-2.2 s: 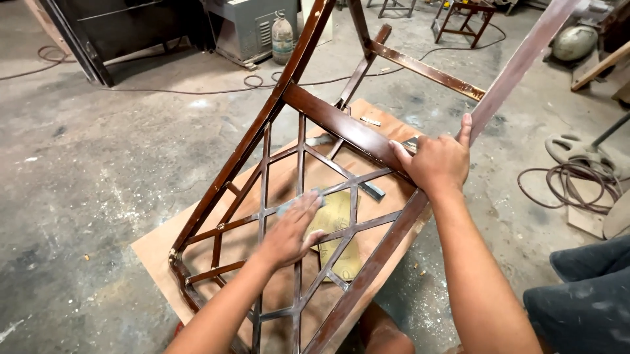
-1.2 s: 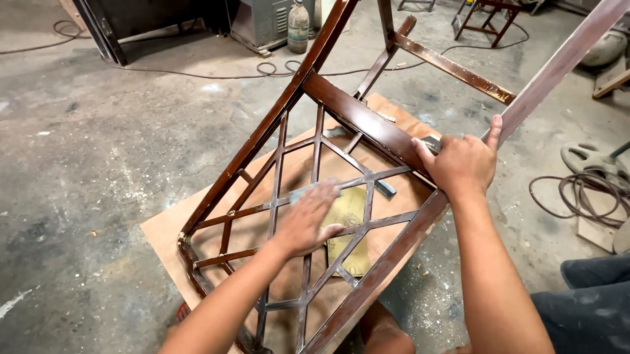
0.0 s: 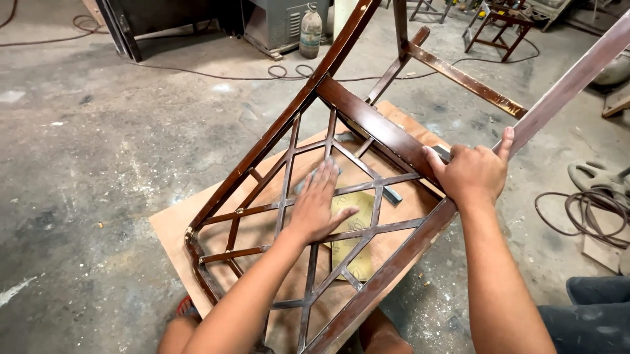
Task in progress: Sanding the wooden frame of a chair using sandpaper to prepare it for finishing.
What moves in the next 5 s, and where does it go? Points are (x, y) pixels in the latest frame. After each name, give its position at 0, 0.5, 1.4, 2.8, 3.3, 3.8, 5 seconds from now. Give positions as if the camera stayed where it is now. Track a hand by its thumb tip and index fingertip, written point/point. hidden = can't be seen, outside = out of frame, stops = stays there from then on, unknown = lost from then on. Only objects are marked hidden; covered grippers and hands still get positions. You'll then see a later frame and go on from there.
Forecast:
small worn blue-gray sandpaper piece: (317, 178) (315, 190) (318, 168) (331, 131) (331, 145) (330, 147) (333, 139)
left hand: (360, 210)/(338, 168) (354, 227)/(332, 182) (352, 197)/(333, 160) (373, 162)/(336, 125) (366, 178)/(336, 138) (341, 164)/(336, 138) (375, 159)/(333, 124)

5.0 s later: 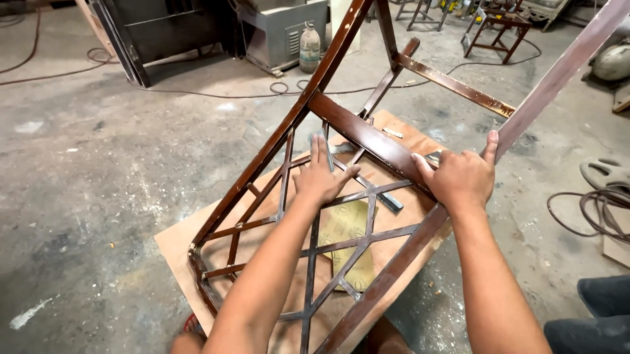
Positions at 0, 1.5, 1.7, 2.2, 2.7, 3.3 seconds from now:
small worn blue-gray sandpaper piece: (323, 152) (320, 164) (327, 166) (322, 162) (311, 172) (297, 186)
left hand: (364, 169)/(323, 137) (361, 182)/(324, 150) (366, 191)/(327, 157) (336, 196)/(341, 168) unknown

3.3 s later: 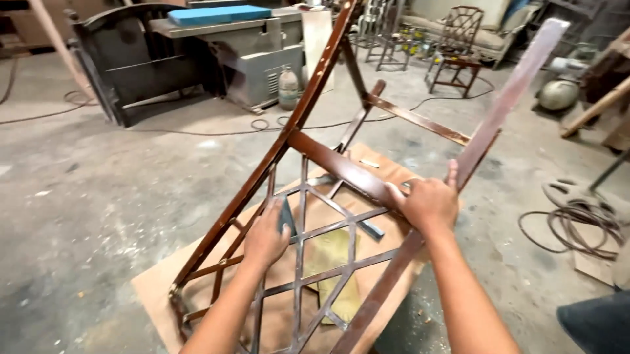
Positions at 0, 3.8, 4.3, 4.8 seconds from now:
small worn blue-gray sandpaper piece: (285, 216) (289, 242) stops
right hand: (388, 186)/(410, 190) outside outside outside

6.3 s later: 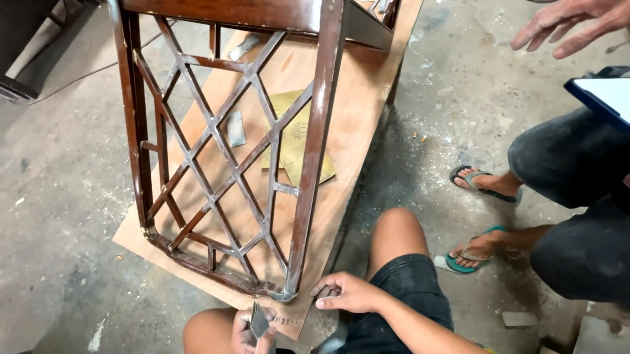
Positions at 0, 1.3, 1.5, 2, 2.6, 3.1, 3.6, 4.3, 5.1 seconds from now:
folded gray sandpaper strip: (259, 321) (224, 295) (220, 294) (207, 291) (153, 117) (143, 104) (149, 106) (146, 111) (146, 101)
left hand: (272, 325)/(267, 321) (229, 305)/(212, 289) (225, 300)/(213, 282) (236, 293)/(193, 262) (170, 127)/(153, 97) (197, 93)/(155, 86) (198, 96)/(151, 87) (195, 108)/(147, 91) (209, 102)/(159, 72)
right hand: (316, 304)/(311, 295) (306, 136)/(325, 107) (365, 88)/(362, 80) outside outside/(267, 2) outside outside outside/(267, 1) outside/(264, 3)

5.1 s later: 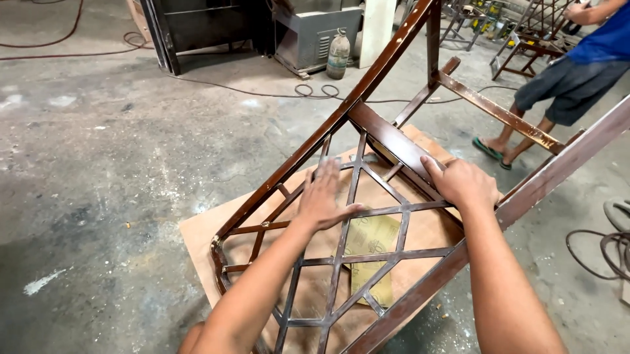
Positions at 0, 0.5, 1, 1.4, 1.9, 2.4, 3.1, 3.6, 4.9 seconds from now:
folded gray sandpaper strip: (324, 174) (334, 166) (330, 159) (335, 167) (335, 173) (325, 177) (326, 183) (338, 172) (330, 174)
left hand: (369, 207)/(341, 162) (378, 197)/(350, 152) (370, 189)/(340, 149) (367, 207)/(347, 158) (367, 203)/(349, 157) (354, 212)/(342, 162) (352, 219)/(338, 170) (373, 202)/(352, 155) (339, 193)/(341, 162)

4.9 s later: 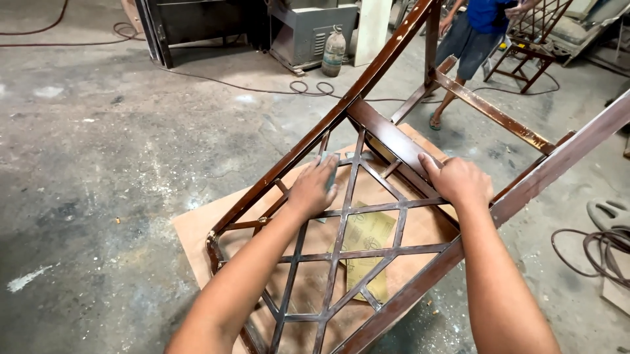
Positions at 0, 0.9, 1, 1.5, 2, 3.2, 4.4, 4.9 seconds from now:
folded gray sandpaper strip: (328, 170) (320, 169) (319, 169) (350, 164) (377, 174) (383, 165) (356, 170) (381, 167)
left hand: (336, 189)/(339, 159) (323, 184)/(327, 167) (329, 187)/(327, 167) (355, 180)/(358, 158) (411, 215)/(386, 170) (376, 190)/(397, 171) (362, 184)/(372, 167) (419, 211)/(392, 164)

